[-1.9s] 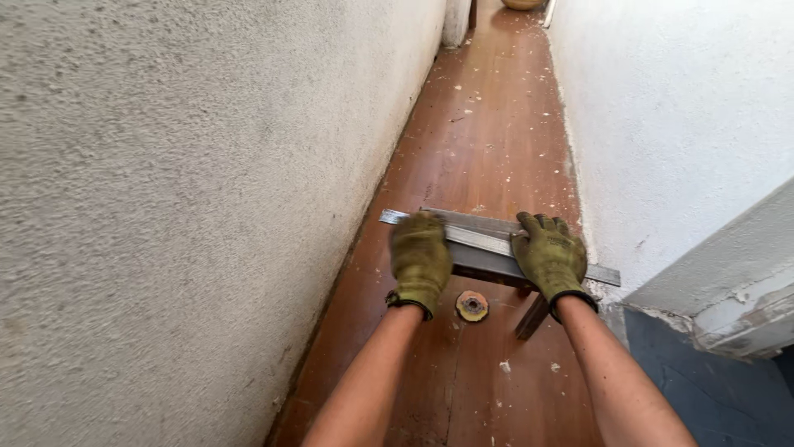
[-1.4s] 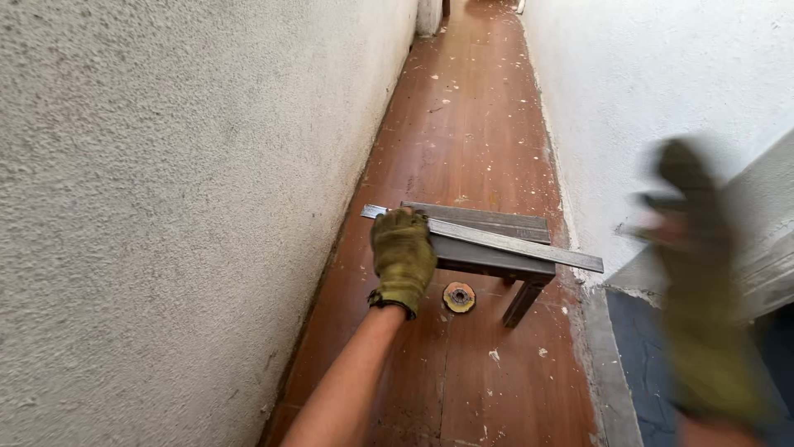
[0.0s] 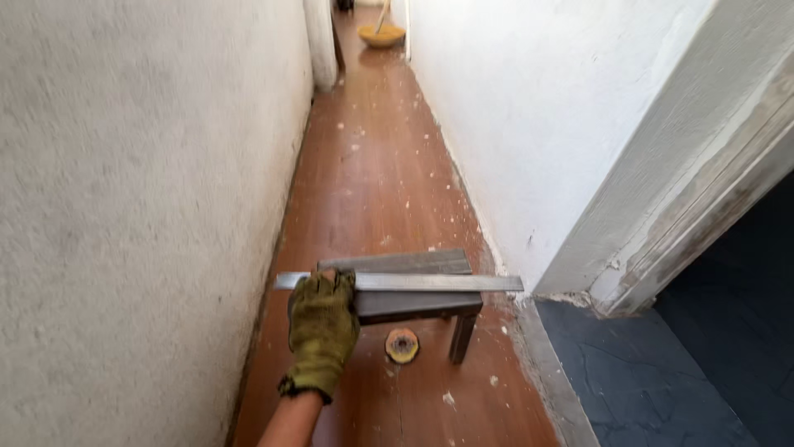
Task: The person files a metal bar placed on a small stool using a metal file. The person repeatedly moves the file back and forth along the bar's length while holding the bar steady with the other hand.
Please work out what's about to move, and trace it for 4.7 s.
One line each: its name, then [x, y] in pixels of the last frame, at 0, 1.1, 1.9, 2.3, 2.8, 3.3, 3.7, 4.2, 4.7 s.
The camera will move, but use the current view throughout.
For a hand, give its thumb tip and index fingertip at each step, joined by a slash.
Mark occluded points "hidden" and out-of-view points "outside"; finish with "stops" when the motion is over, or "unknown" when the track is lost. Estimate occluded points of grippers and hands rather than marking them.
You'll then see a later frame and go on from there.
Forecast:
flat silver metal bar: [398, 282] [422, 290] [417, 281] [412, 278] [413, 282] stops
left hand: [350, 301]/[354, 281] [365, 303]/[369, 282] [384, 309]/[381, 295] [377, 300]/[373, 285] [362, 291]/[362, 284] [383, 304]/[381, 285] [364, 299]/[371, 285] [367, 296]/[340, 291] [375, 296]/[361, 292]
right hand: [657, 290]/[678, 244] [532, 251]/[551, 208] [449, 266]/[451, 238] [441, 261]/[452, 238] [440, 262]/[451, 242] [438, 264]/[450, 241] stops

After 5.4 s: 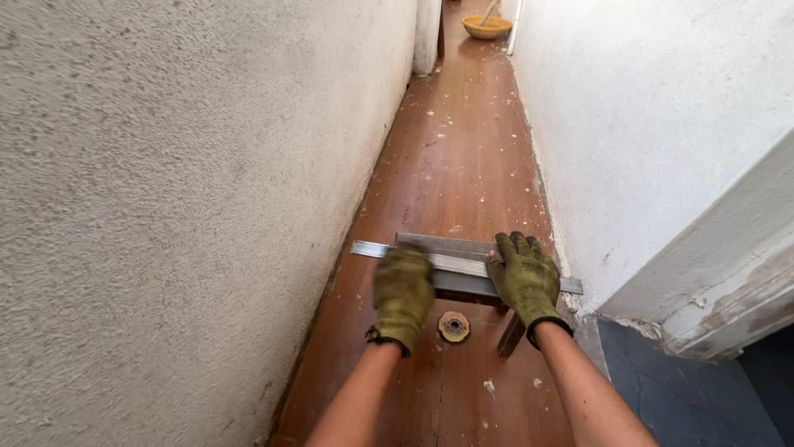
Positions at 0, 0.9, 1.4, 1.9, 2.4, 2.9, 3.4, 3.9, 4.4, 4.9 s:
left hand: [426, 270]/[427, 254] [434, 285]/[427, 258] [419, 276]/[418, 258] [385, 266]/[385, 260] [402, 262]/[399, 247] [428, 278]/[420, 255] [401, 267]/[396, 264] [442, 277]/[422, 264] [414, 293]/[437, 263] [422, 267]/[413, 255]

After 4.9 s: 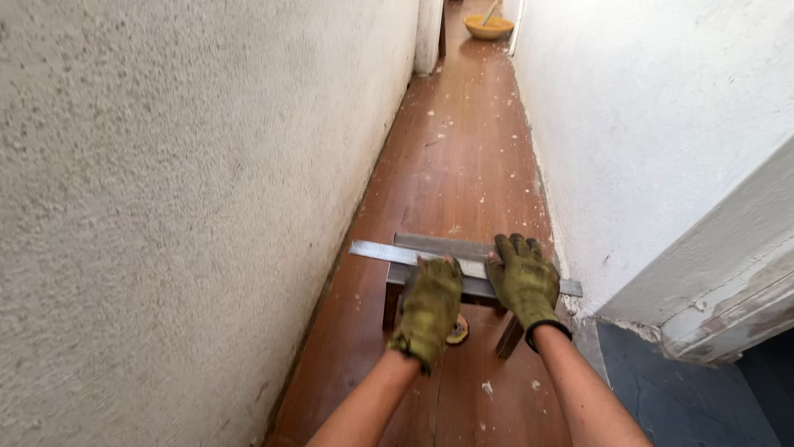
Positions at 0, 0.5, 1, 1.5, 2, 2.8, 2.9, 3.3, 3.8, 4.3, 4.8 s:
left hand: [421, 264]/[413, 251] [431, 270]/[428, 267] [430, 268]/[428, 269] [396, 253]/[395, 248] [393, 255]/[392, 256] [406, 258]/[405, 249] [384, 251]/[382, 242] [370, 265]/[369, 251] [335, 263]/[336, 253] [334, 267]/[340, 244] [341, 257]/[348, 250]

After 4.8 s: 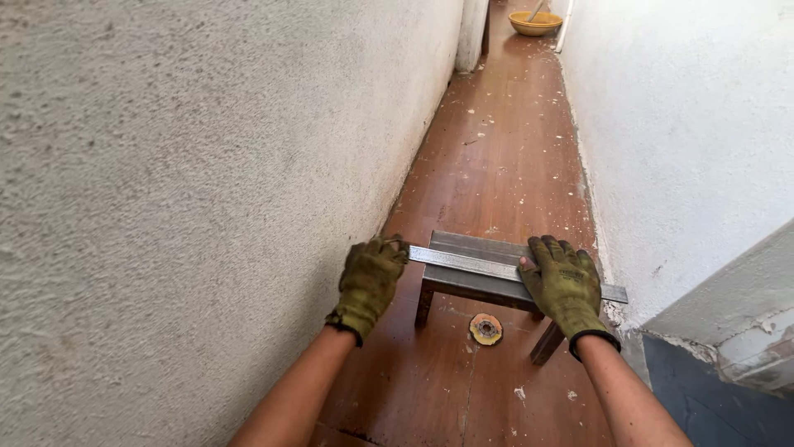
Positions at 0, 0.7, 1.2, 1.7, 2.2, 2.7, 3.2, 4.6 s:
left hand: [380, 252]/[387, 246] [375, 250]/[382, 249] [378, 253]/[386, 242] [394, 262]/[401, 250] [423, 265]/[423, 245] [431, 260]/[433, 246] [516, 304]/[513, 278] [469, 298]/[467, 246]
right hand: [521, 260]/[536, 238] [522, 260]/[536, 237] [522, 259]/[536, 236] [521, 259]/[535, 237] [521, 258]/[535, 236] [521, 258]/[534, 237] [524, 259]/[536, 237] [532, 302]/[531, 274]

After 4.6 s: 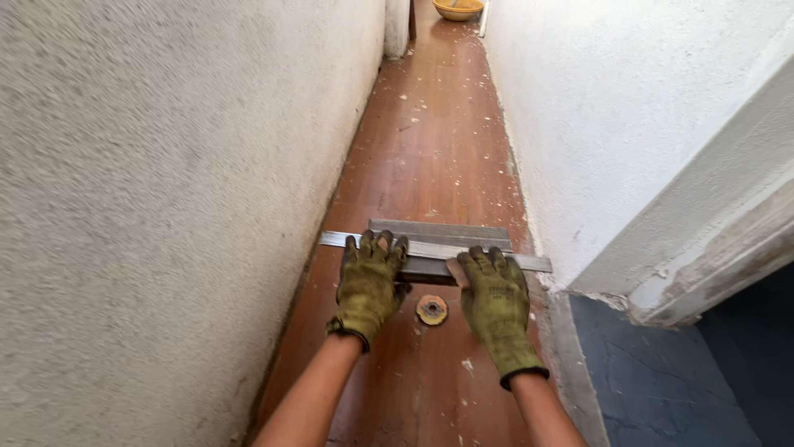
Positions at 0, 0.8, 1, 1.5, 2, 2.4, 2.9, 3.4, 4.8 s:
left hand: [411, 285]/[403, 234] [418, 297]/[401, 235] [418, 296]/[401, 232] [415, 298]/[399, 235] [409, 287]/[398, 235] [405, 285]/[397, 236] [403, 284]/[400, 238] [403, 278]/[394, 231] [409, 276]/[386, 237]
right hand: [470, 281]/[467, 254] [515, 276]/[524, 263] [532, 280]/[526, 265] [557, 286]/[531, 256] [561, 292]/[529, 262] [503, 272]/[500, 251] [456, 259]/[451, 248] [454, 265]/[447, 248] [460, 262]/[455, 248]

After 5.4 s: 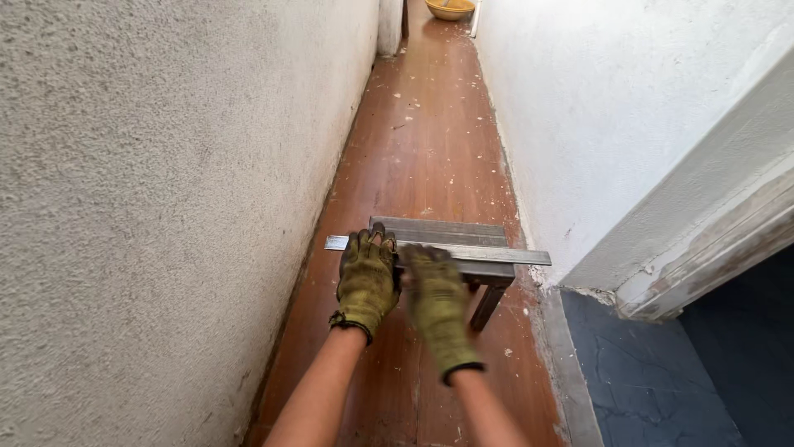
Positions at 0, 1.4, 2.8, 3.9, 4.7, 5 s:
right hand: [423, 273]/[418, 263] [416, 268]/[420, 249] [527, 257]/[528, 247] [524, 264]/[515, 255] [523, 264]/[527, 250] [514, 263]/[527, 237]

